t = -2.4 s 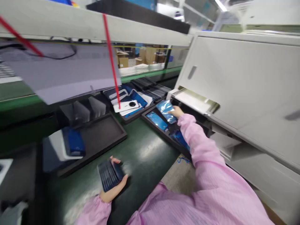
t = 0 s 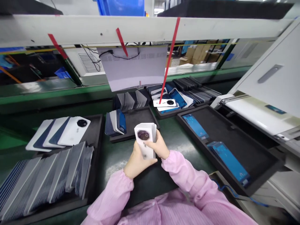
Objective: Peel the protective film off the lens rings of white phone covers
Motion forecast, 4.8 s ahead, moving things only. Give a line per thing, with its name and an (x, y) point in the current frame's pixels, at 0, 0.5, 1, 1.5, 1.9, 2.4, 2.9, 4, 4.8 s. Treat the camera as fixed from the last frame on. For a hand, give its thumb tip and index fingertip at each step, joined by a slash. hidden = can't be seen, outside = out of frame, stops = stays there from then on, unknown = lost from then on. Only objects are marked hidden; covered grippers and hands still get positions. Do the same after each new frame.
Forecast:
stack of white phone covers with blue backs: (146, 139) (138, 158) (145, 166) (142, 168) (137, 161) (128, 156) (128, 156) (130, 160) (129, 159)
white phone cover with black lens ring: hidden hidden hidden hidden hidden hidden hidden (152, 154) (144, 155)
left hand: (153, 158)/(143, 139) (143, 172)/(148, 166) (143, 184)/(149, 170) (138, 175)/(136, 163) (132, 171)/(135, 162) (126, 164)/(126, 154) (127, 165)/(127, 155) (126, 167)/(127, 157) (129, 169)/(128, 158)
right hand: (145, 143)/(150, 129) (145, 164)/(149, 129) (158, 166)/(142, 143) (149, 159)/(142, 141) (143, 152)/(145, 128) (133, 142)/(132, 142) (134, 140)/(132, 141) (152, 141)/(153, 138) (133, 146)/(134, 148)

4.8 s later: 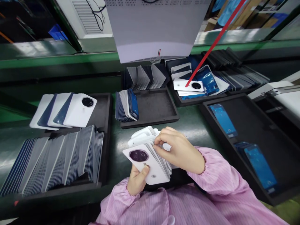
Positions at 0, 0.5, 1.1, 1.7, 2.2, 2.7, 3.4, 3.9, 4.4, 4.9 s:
stack of white phone covers with blue backs: (148, 157) (147, 157) (148, 156) (153, 165) (159, 170) (159, 171) (158, 170) (157, 169) (157, 164) (155, 169)
white phone cover with black lens ring: hidden (194, 124) (170, 151) (175, 174) stops
left hand: (146, 166)/(143, 152) (145, 162)/(142, 150) (147, 164)/(143, 154) (149, 173)/(147, 155) (152, 181)/(153, 165) (152, 182)/(152, 167) (154, 181)/(157, 163) (153, 176)/(155, 161) unknown
right hand: (156, 145)/(157, 148) (214, 116)/(214, 119) (173, 137)/(170, 135) (167, 167)/(160, 130) (174, 180)/(150, 147) (170, 180)/(159, 137) (172, 169)/(162, 139) (170, 160)/(161, 138) (166, 162)/(164, 135) (164, 152)/(164, 138)

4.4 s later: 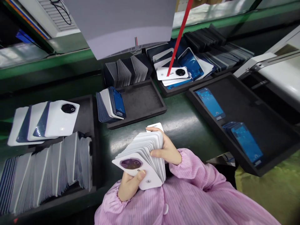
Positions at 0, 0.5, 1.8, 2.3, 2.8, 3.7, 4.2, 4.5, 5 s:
stack of white phone covers with blue backs: (142, 160) (142, 164) (128, 161) (129, 140) (139, 152) (145, 142) (142, 140) (144, 141) (147, 141)
right hand: (150, 156)/(148, 130) (149, 147)/(149, 133) (129, 180)/(129, 134) (128, 159)/(127, 139) unknown

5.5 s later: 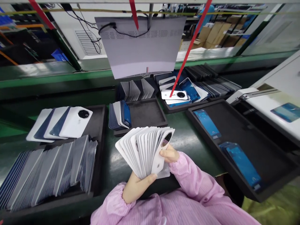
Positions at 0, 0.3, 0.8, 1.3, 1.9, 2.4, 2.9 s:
left hand: (154, 174)/(156, 162) (146, 163)/(149, 151) (145, 158)/(146, 147) (141, 155)/(149, 148) (139, 158)/(143, 145) (140, 164)/(147, 149) (145, 165)/(149, 151)
right hand: (159, 153)/(152, 147) (156, 148)/(149, 141) (153, 142)/(148, 136) (154, 141)/(149, 138) (146, 136)/(140, 132) (147, 136)/(141, 133) (149, 135)/(143, 132)

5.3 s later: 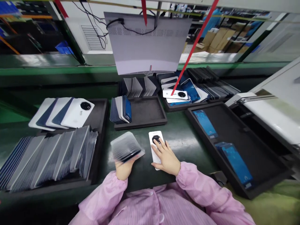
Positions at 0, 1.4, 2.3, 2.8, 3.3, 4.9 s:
stack of white phone covers with blue backs: (127, 148) (112, 153) (143, 140) (141, 144) (150, 156) (145, 152)
white phone cover with black lens ring: (157, 149) (173, 150) (179, 125) stops
left hand: (129, 149)/(128, 147) (123, 154)/(118, 151) (147, 148)/(138, 136) (148, 152)/(144, 144) (155, 168)/(157, 154) (147, 155)/(150, 148)
right hand: (154, 163)/(152, 145) (173, 153)/(177, 145) (140, 156)/(144, 132) (147, 153)/(144, 134) (155, 156)/(150, 130) (150, 139)/(145, 132)

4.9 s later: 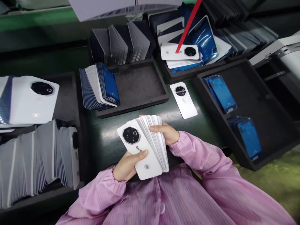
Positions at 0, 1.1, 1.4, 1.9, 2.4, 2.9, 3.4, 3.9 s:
stack of white phone covers with blue backs: (144, 146) (145, 143) (139, 124) (113, 144) (128, 142) (123, 138) (120, 141) (121, 144)
left hand: (147, 151)/(149, 137) (142, 138)/(140, 133) (150, 145)/(136, 123) (121, 149)/(126, 133) (130, 153)/(134, 132) (127, 148)/(128, 132) (126, 152)/(125, 132) (129, 154)/(127, 133)
right hand: (149, 129)/(141, 118) (142, 150)/(139, 131) (140, 136)/(144, 124) (124, 175)/(120, 155) (137, 142)/(134, 130) (141, 138)/(139, 131) (158, 122)/(156, 113) (157, 121)/(154, 114)

